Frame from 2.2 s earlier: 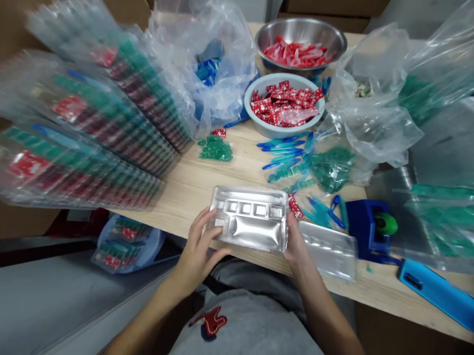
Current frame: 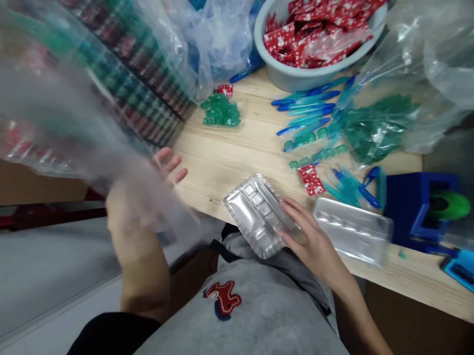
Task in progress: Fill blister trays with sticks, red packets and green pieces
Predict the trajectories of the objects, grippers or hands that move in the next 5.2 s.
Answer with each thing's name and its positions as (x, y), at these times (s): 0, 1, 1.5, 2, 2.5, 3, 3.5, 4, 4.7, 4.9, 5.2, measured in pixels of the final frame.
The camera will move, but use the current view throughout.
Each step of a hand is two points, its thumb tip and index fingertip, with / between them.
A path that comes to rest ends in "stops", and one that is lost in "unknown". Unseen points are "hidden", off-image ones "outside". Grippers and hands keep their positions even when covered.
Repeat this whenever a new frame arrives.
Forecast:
stack of empty blister trays: (261, 214) (263, 217) (270, 219) (271, 216) (274, 219) (267, 217) (270, 216) (280, 248) (270, 246) stops
clear blister tray: (144, 192) (196, 150) stops
clear blister tray: hidden hidden hidden hidden hidden hidden hidden (219, 128) (244, 172) (248, 172) (248, 157)
left hand: (148, 152)/(157, 163) (290, 246)/(288, 242) (267, 245)/(271, 258) (155, 181)/(163, 189) (184, 201)/(181, 195) (244, 221)/(248, 212) (289, 246)/(293, 248) (203, 160)/(199, 169) (233, 167)/(238, 163) (242, 193)/(243, 183) (249, 177)/(245, 166)
right hand: (280, 230)/(278, 201) (319, 227)/(319, 204) (288, 241)/(304, 202) (292, 231)/(296, 200) (296, 232)/(299, 203) (297, 230)/(306, 199) (315, 235)/(311, 206) (297, 235)/(287, 222) (283, 232)/(277, 219) stops

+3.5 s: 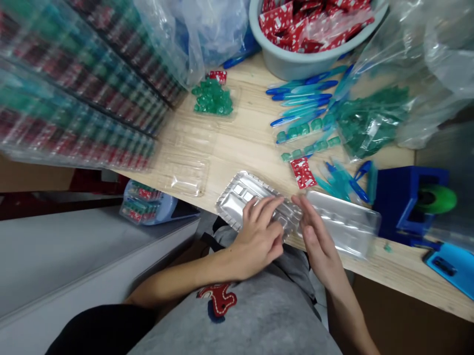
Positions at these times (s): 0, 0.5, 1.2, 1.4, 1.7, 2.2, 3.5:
stack of empty blister trays: (259, 207) (273, 242) (265, 245) (264, 245) (263, 244) (251, 225) (262, 253)
clear blister tray: hidden (208, 112) (236, 164) (240, 163) (240, 147) stops
left hand: (277, 237)/(281, 238) (190, 146)/(185, 155) (223, 156)/(229, 152) (233, 184)/(235, 173) (241, 167)/(237, 155) (282, 251)/(272, 248) (254, 274)/(253, 292)
right hand: (303, 226)/(300, 197) (285, 226)/(277, 213) (272, 223)/(267, 211) (272, 223)/(267, 210) (273, 224)/(268, 212) (284, 204)/(272, 198) (269, 279)/(300, 217)

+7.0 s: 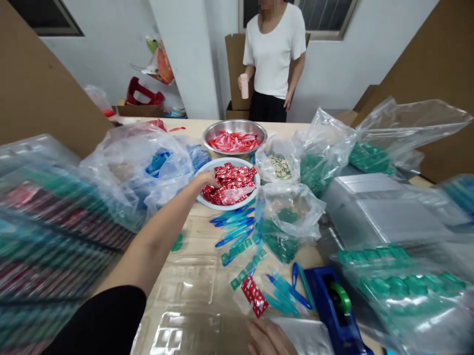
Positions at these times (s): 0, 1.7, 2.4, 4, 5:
bunch of red packets: (220, 183) (219, 173) (216, 166) hidden (257, 354)
red patterned packet: hidden hidden hidden (228, 188) (198, 281)
left hand: (224, 179)/(221, 175) (213, 175)/(208, 170) (213, 169)/(212, 165) (241, 179)/(240, 170) (188, 277)/(186, 281)

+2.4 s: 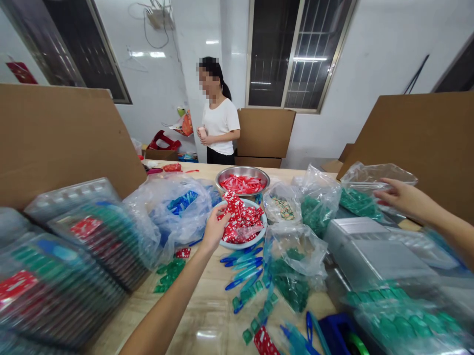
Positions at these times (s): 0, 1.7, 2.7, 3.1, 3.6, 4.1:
bunch of red packets: (232, 207) hidden outside outside outside outside
red patterned packet: hidden (243, 226) (203, 333) stops
left hand: (230, 209)/(228, 206) (257, 219)/(255, 212) (197, 324)/(195, 329) outside/(221, 352) outside outside

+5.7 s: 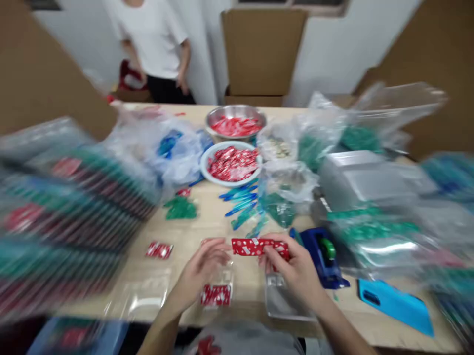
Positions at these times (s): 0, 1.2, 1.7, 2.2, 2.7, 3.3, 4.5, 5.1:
red patterned packet: hidden (149, 275) (139, 298) stops
bunch of blue sticks: (239, 200) (239, 200) (239, 200) (239, 200) (239, 200) (239, 200) (200, 207) (221, 239)
left hand: (216, 257)/(219, 248) (157, 266)/(157, 261) (148, 208)/(187, 205) (201, 236)/(204, 224) (186, 253)/(189, 244) (211, 231)/(213, 223) (203, 221)/(205, 225) (205, 253)/(211, 252)
right hand: (268, 242)/(264, 241) (256, 206)/(255, 209) (170, 230)/(168, 203) (243, 120)/(244, 116) (274, 140)/(275, 136) (303, 258)/(295, 252) (241, 253)/(234, 247) (208, 242)/(207, 255)

